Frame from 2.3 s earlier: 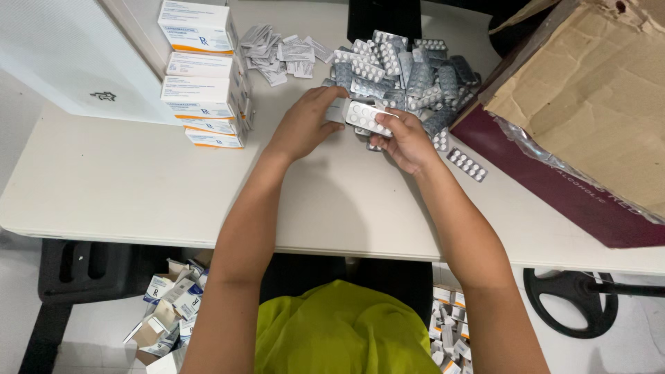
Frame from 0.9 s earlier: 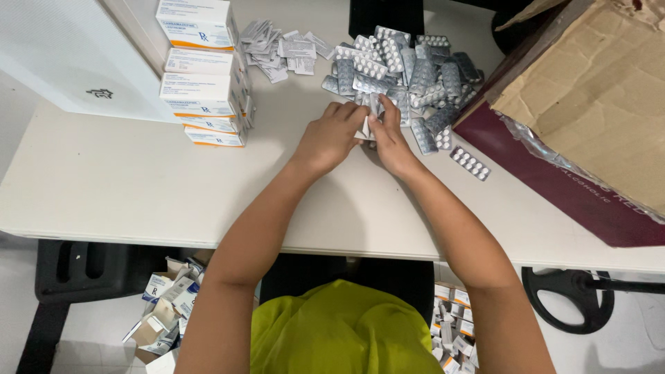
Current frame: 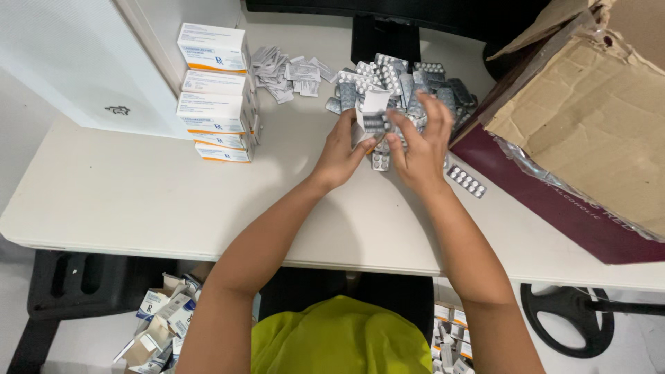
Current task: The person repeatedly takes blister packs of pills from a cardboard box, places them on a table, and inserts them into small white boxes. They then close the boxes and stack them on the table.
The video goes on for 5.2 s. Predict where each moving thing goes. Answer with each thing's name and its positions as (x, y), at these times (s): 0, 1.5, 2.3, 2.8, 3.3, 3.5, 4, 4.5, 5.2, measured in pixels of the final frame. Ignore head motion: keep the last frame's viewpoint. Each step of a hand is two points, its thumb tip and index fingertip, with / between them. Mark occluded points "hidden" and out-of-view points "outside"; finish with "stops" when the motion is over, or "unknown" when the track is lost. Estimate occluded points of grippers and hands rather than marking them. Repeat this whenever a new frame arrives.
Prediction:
small white and orange medicine box: (372, 117) (377, 142) (374, 144) (361, 124) (222, 84) (223, 82) (209, 66) stops
large brown and maroon cardboard box: (587, 135) (587, 135) (587, 135) (587, 135) (587, 135) (587, 135) (587, 135) outside outside
left hand: (374, 140)/(362, 113) (379, 144)/(364, 118) (376, 150)/(368, 126) (355, 145)/(364, 112) (202, 77)/(221, 61) (199, 77)/(204, 76) (397, 122)/(407, 111) outside (585, 251)/(555, 231)
right hand: (388, 132)/(391, 116) (395, 133)/(393, 127) (382, 142)/(386, 127) (374, 146)/(384, 110) (359, 162)/(358, 133) (358, 164)/(356, 136) (410, 166)/(411, 149) outside (627, 120)/(646, 72)

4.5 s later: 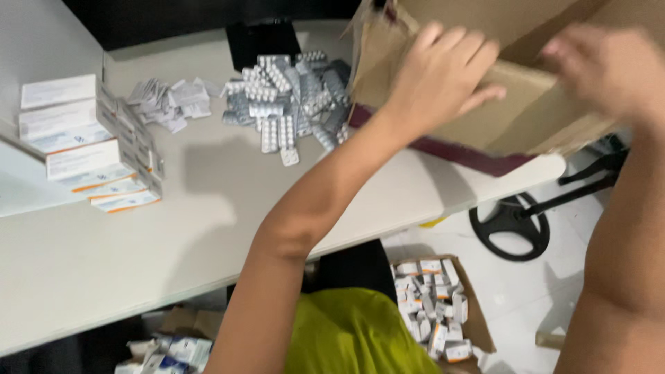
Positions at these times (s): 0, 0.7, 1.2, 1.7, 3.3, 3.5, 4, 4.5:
large brown and maroon cardboard box: (499, 78) (500, 98) (484, 101) (474, 103) (493, 73) (458, 71) (459, 97) (459, 97)
handful of blister packs: hidden hidden hidden (374, 139) (231, 41) (227, 98) (261, 104) (266, 99)
left hand: (501, 96)/(493, 50) (440, 199)/(413, 190) (436, 205)/(414, 195) (433, 207)/(415, 195) (473, 116)/(479, 69) (427, 147)/(434, 101) (271, 161)/(267, 154) (357, 145)/(349, 114)
right hand: (551, 49)/(553, 50) (449, 81)/(450, 40) (356, 133)/(365, 69) (375, 157)/(358, 111) (239, 66)/(192, 32) (238, 124)/(199, 99) (283, 129)/(266, 93) outside

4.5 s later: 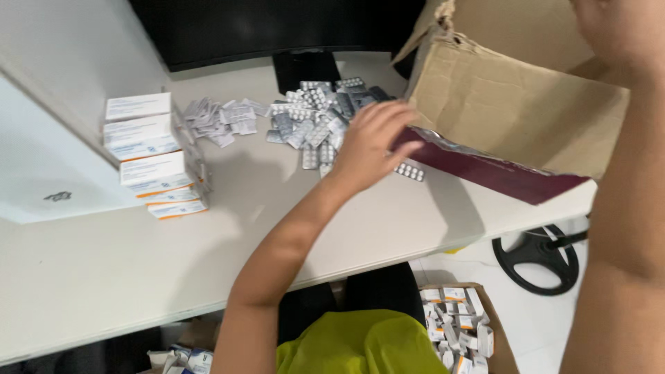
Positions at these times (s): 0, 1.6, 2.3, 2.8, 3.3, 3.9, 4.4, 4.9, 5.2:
large brown and maroon cardboard box: (519, 104) (533, 136) (528, 135) (524, 139) (525, 135) (524, 131) (542, 124) (565, 104) (472, 112)
bunch of folded paper leaflets: hidden (558, 82) (558, 82) (537, 83) (545, 73) (506, 67) (479, 63) (400, 49) (234, 101)
left hand: (417, 147)/(411, 117) (482, 219)/(493, 216) (483, 217)/(493, 215) (478, 229)/(481, 225) (480, 227)/(485, 225) (482, 226)/(486, 223) (497, 205)/(514, 196) (415, 148)/(426, 119) (226, 142)/(215, 137)
right hand: outside (517, 190)/(495, 182) (576, 80)/(583, 64) (523, 106)/(552, 101) (531, 93)/(554, 81) (505, 84)/(504, 71) unknown

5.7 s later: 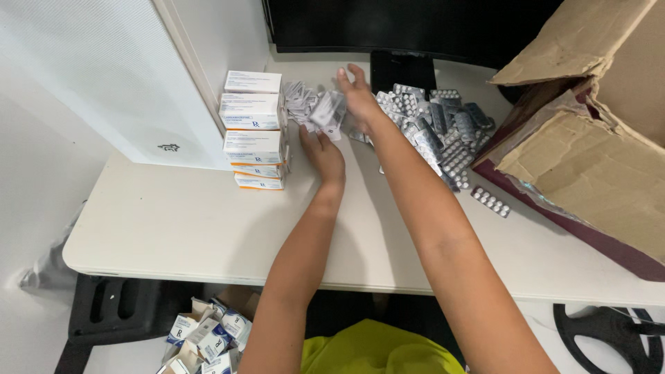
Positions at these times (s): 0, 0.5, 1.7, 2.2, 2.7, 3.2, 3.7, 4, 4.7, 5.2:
bunch of folded paper leaflets: (326, 112) (324, 93) stops
small white and orange medicine box: hidden hidden outside outside (547, 361) (472, 200) (389, 145) (391, 138) (379, 130) (343, 115)
left hand: (319, 130)/(301, 122) (464, 173)/(458, 137) (532, 367)/(542, 342) (486, 356)/(492, 336) outside/(572, 338) (462, 220)/(477, 182) (379, 161)/(391, 132) (380, 156)/(405, 136) (396, 146)/(376, 109) (370, 125)/(333, 110)
right hand: (341, 71)/(348, 66) (473, 204)/(474, 173) outside outside outside/(562, 357) (481, 225)/(484, 195) (404, 167)/(404, 153) (393, 159)/(406, 126) (410, 104)/(394, 111) (306, 104)/(309, 85)

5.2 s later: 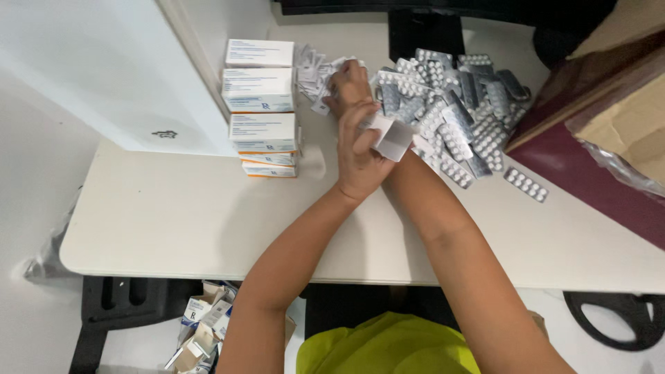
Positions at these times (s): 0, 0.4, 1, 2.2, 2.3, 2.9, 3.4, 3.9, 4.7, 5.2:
small white and orange medicine box: (389, 136) (400, 137) (399, 124) (439, 143) (441, 140) (396, 123) (379, 140) stops
folded paper leaflet: hidden hidden (435, 60) (432, 144) (429, 143) hidden hidden hidden hidden hidden
silver blister pack of white pills: (526, 185) (526, 185) (526, 185) (526, 185) (526, 185) (513, 178) (503, 173) (412, 131) (392, 147) (388, 140)
silver blister pack of white pills: hidden hidden hidden hidden hidden hidden hidden hidden (447, 162) (397, 144)
left hand: (410, 139)/(376, 128) (421, 141)/(389, 128) (401, 134)/(387, 114) (427, 152)/(432, 131) (426, 152)/(429, 130) (403, 146)/(395, 98) (436, 148)/(434, 119) (432, 144)/(437, 134) (408, 135)/(417, 147) (409, 143)/(412, 143)
right hand: (328, 102)/(333, 82) (332, 105)/(334, 81) (447, 65)/(445, 63) (437, 153)/(448, 131) (436, 154)/(447, 128) (527, 161)/(527, 147) (524, 180)/(525, 173) (455, 137)/(452, 125) (469, 145)/(467, 141) (444, 177)/(450, 150)

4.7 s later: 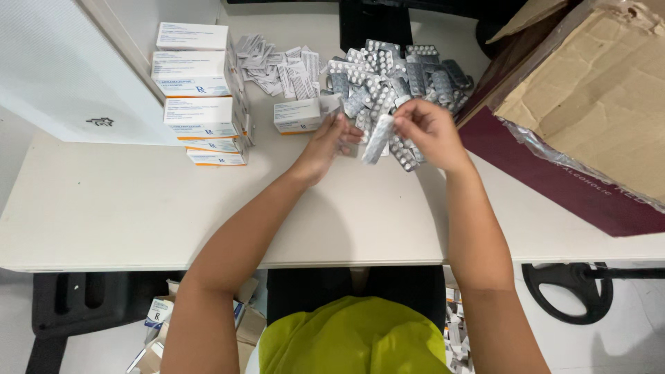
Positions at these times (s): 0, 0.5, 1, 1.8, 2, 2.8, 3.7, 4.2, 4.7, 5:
silver blister pack of white pills: (377, 139) (334, 125) (334, 124) (327, 122) (343, 132) (330, 125) (339, 132) (344, 128) (337, 126) (343, 128)
silver blister pack of white pills: hidden (381, 140) (383, 148) (328, 123) (345, 132) (330, 125) (339, 132) (344, 128) (337, 126) (343, 128)
silver blister pack of white pills: hidden hidden hidden (374, 136) (364, 143) (331, 125) (340, 132) (345, 128) (338, 126) (344, 128)
silver blister pack of white pills: hidden hidden hidden hidden hidden (393, 91) (340, 132) (345, 128) (338, 126) (344, 128)
silver blister pack of white pills: hidden hidden hidden hidden hidden hidden hidden hidden (404, 111) (370, 132)
left hand: (341, 114)/(352, 127) (345, 124)/(349, 124) (352, 122)/(356, 129) (338, 115)/(342, 122) (352, 125)/(363, 133) (351, 121)/(345, 121) (360, 129)/(355, 131) (366, 130)/(355, 127) (353, 120)/(353, 126) (364, 130)/(364, 128)
right hand: (396, 122)/(394, 119) (377, 155)/(381, 128) (404, 137)/(401, 134) (385, 120)/(383, 118) (376, 122)/(374, 123) (407, 107)/(405, 103) (388, 137)/(399, 133) (394, 118)/(399, 106) (400, 129)/(414, 101) (377, 126)/(373, 112)

